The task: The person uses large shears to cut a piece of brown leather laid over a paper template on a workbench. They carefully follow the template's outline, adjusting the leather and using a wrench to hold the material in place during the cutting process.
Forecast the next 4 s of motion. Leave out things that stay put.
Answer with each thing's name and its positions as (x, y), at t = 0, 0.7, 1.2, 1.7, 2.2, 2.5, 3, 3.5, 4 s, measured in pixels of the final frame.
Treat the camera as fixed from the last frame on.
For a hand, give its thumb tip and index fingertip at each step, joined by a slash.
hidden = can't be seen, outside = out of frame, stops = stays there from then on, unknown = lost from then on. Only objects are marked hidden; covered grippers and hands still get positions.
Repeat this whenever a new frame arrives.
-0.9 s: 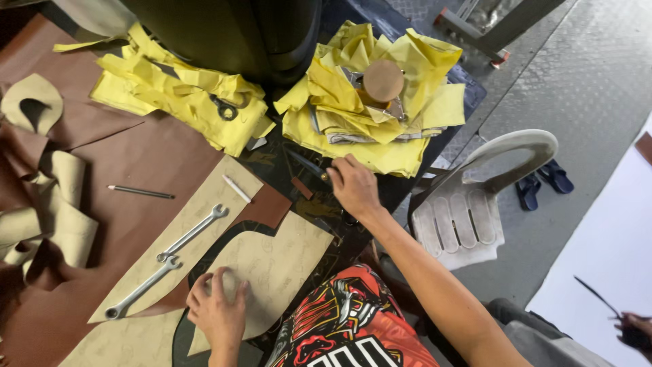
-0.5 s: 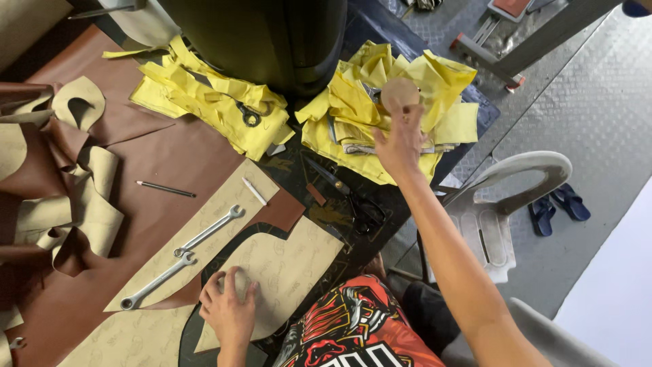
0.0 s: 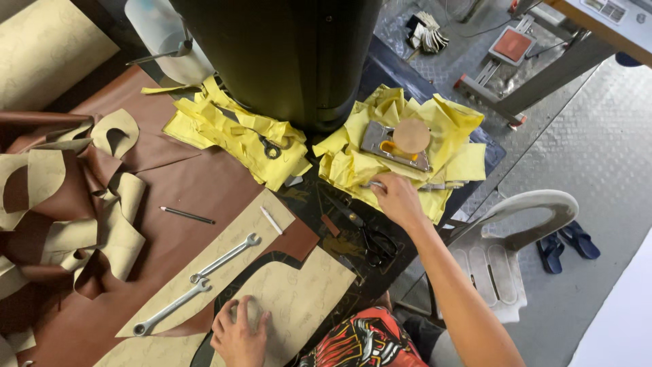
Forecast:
round tan disc: (412, 135) (393, 143) (391, 154) (354, 167) stops
metal staple gun with yellow grip: (393, 147) (393, 147) (393, 147) (393, 147) (379, 145) (379, 141) (354, 172) (334, 224) (329, 227)
left hand: (267, 316)/(248, 297) (264, 319)/(245, 301) (260, 319)/(242, 301) (259, 319)/(239, 301) (258, 318)/(237, 301) (260, 316)/(239, 298) (251, 317)/(231, 299) (250, 312)/(230, 294) (243, 316)/(225, 301)
right hand: (373, 188)/(375, 180) (392, 151)/(412, 125) (398, 154)/(406, 135) (373, 168)/(379, 153) (383, 168)/(389, 138) (379, 157)/(386, 136) (350, 193)/(359, 169) (331, 249)/(335, 225) (333, 244)/(341, 224)

